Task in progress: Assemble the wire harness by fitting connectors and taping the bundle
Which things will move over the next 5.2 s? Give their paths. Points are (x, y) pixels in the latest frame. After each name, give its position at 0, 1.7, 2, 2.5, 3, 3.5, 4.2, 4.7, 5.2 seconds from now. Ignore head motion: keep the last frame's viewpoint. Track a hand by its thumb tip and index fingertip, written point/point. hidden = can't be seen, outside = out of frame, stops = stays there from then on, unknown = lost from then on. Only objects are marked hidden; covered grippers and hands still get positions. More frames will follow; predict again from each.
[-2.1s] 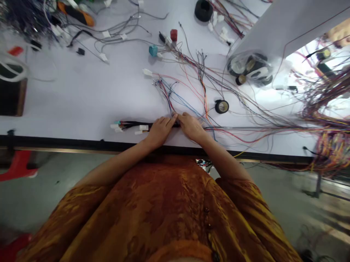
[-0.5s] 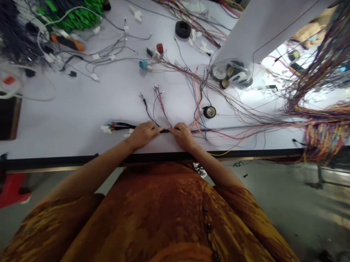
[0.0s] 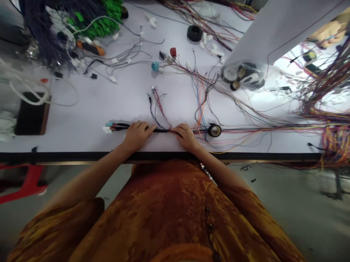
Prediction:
red and black wire pair with black terminals: hidden hidden hidden hidden (213, 132) (74, 104) (99, 117) (128, 127) (151, 125)
right hand: (174, 134)/(169, 132) outside outside unknown

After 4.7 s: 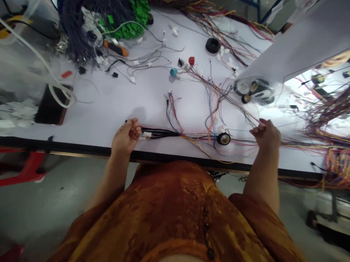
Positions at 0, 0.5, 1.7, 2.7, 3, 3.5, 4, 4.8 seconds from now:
red and black wire pair with black terminals: (143, 127) (165, 127) (159, 120) (155, 119) (152, 120) (148, 123) (152, 122) (155, 125)
left hand: (132, 117)/(136, 120) (160, 120)/(162, 124) (152, 109)/(154, 114) (148, 108)/(150, 113) (145, 111)/(146, 115) (140, 116)/(141, 118) (151, 122)/(151, 124) (149, 121)/(149, 125)
right hand: (266, 118)/(263, 122) (174, 128)/(176, 130) (167, 122)/(167, 118) (159, 122)/(162, 126) (157, 122)/(154, 123) (153, 126)/(152, 129) (154, 124)/(154, 129) (171, 130)/(168, 131)

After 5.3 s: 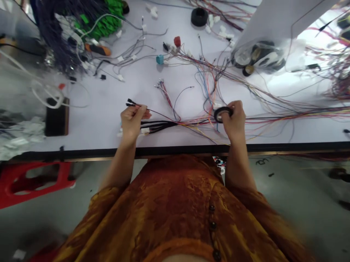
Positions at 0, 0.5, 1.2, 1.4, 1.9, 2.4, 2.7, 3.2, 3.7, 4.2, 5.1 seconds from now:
black tape roll with yellowish core: (223, 114) (160, 106) (163, 119) (162, 105) (175, 108) (164, 113) (172, 110) (173, 109) (184, 114) (183, 122) (185, 118)
red and black wire pair with black terminals: (151, 111) (149, 104) (151, 105) (153, 107) (162, 99) (156, 97) (166, 114) (170, 100) (156, 103) (163, 100) (159, 103)
left hand: (146, 105)/(145, 110) (148, 102)/(146, 109) (146, 97)/(147, 106) (154, 101)/(154, 109) (163, 108)/(161, 104) (166, 100)/(163, 107) (171, 117)/(170, 117) (177, 108)/(173, 110) (163, 106)/(160, 106) (176, 108)/(174, 112) (174, 116)/(174, 116)
right hand: (221, 114)/(221, 108) (156, 100)/(158, 102) (163, 120)/(159, 112) (163, 108)/(166, 105) (177, 110)/(178, 104) (168, 126)/(165, 117) (175, 104)/(175, 102) (177, 115)/(176, 114) (185, 113)/(185, 108) (181, 125)/(183, 114) (185, 119)/(188, 112)

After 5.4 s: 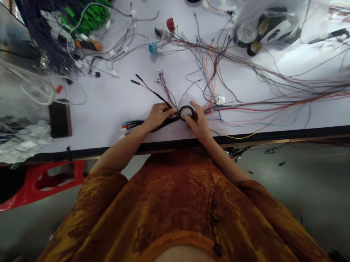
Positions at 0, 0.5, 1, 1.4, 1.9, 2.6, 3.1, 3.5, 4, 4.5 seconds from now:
multicolored wire harness with black taped branches: (179, 117) (186, 119) (183, 118) (177, 119) (177, 118) (176, 118) (177, 118) (179, 119) (176, 118) (176, 121)
black tape roll with yellowish core: (187, 113) (177, 123) (172, 112) (173, 113) (185, 114) (182, 114) (180, 95) (178, 79) (178, 72) (178, 72)
red and black wire pair with black terminals: (159, 95) (196, 99) (188, 133) (175, 135) (154, 110) (152, 113) (154, 110) (152, 112) (150, 108) (154, 121)
left hand: (177, 110)/(176, 113) (184, 112)/(179, 114) (177, 123)/(182, 123) (175, 124)/(178, 125) (171, 112)/(171, 117) (175, 117)/(175, 118) (173, 114)/(174, 117) (176, 115)/(176, 118) (166, 107)/(165, 114) (162, 117)/(163, 118)
right hand: (185, 116)/(188, 104) (172, 128)/(178, 115) (188, 109)/(184, 107) (182, 112)/(171, 106) (182, 121)/(182, 118) (178, 118)/(175, 116) (179, 130)/(177, 133) (170, 78)/(173, 77) (177, 117)/(177, 119) (172, 127)/(171, 122)

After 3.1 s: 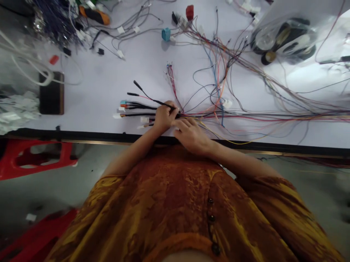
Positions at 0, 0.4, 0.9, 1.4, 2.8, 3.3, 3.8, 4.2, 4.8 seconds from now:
black tape roll with yellowish core: (187, 91) (188, 74) (189, 66) stops
red and black wire pair with black terminals: (158, 102) (157, 104) (154, 99) (156, 113) (153, 112) stops
thin gray wire with white connector: (120, 53) (120, 53) (120, 53) (120, 53) (127, 54) (138, 99) (196, 125) (185, 130) (178, 119)
left hand: (177, 110)/(177, 113) (180, 112)/(179, 114) (172, 101)/(168, 108) (165, 111)/(166, 112) (128, 58)/(128, 52) (142, 100)/(140, 96) (190, 132)/(194, 128) (178, 131)/(179, 133) (177, 118)/(178, 120)
right hand: (181, 128)/(178, 130) (180, 72)/(184, 71) (180, 114)/(180, 116) (173, 123)/(173, 117) (161, 83)/(159, 84) outside (263, 85)/(231, 114) (228, 131)/(217, 139) (190, 92)/(194, 87)

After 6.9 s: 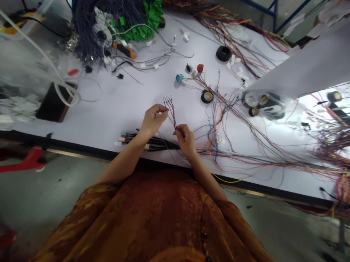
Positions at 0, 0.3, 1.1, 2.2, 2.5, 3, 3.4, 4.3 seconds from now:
multicolored wire harness with black taped branches: (185, 148) (185, 148) (185, 149) (185, 148) (184, 149) (184, 149) (182, 149) (175, 147)
thin gray wire with white connector: (165, 142) (164, 143) (163, 143) (163, 144) (162, 141) (163, 141) (150, 137) (144, 125)
left hand: (167, 113)/(168, 113) (168, 116)/(166, 115) (174, 120)/(172, 117) (173, 113)/(171, 117) (172, 110)/(169, 115) (174, 127)/(171, 129) (153, 117)/(150, 124) (143, 121)/(147, 120)
right hand: (176, 131)/(176, 131) (178, 130)/(177, 132) (177, 130)/(177, 131) (177, 129)/(178, 131) (176, 131)/(176, 132) (178, 129)/(177, 130) (179, 127)/(182, 126) (152, 121)/(154, 125)

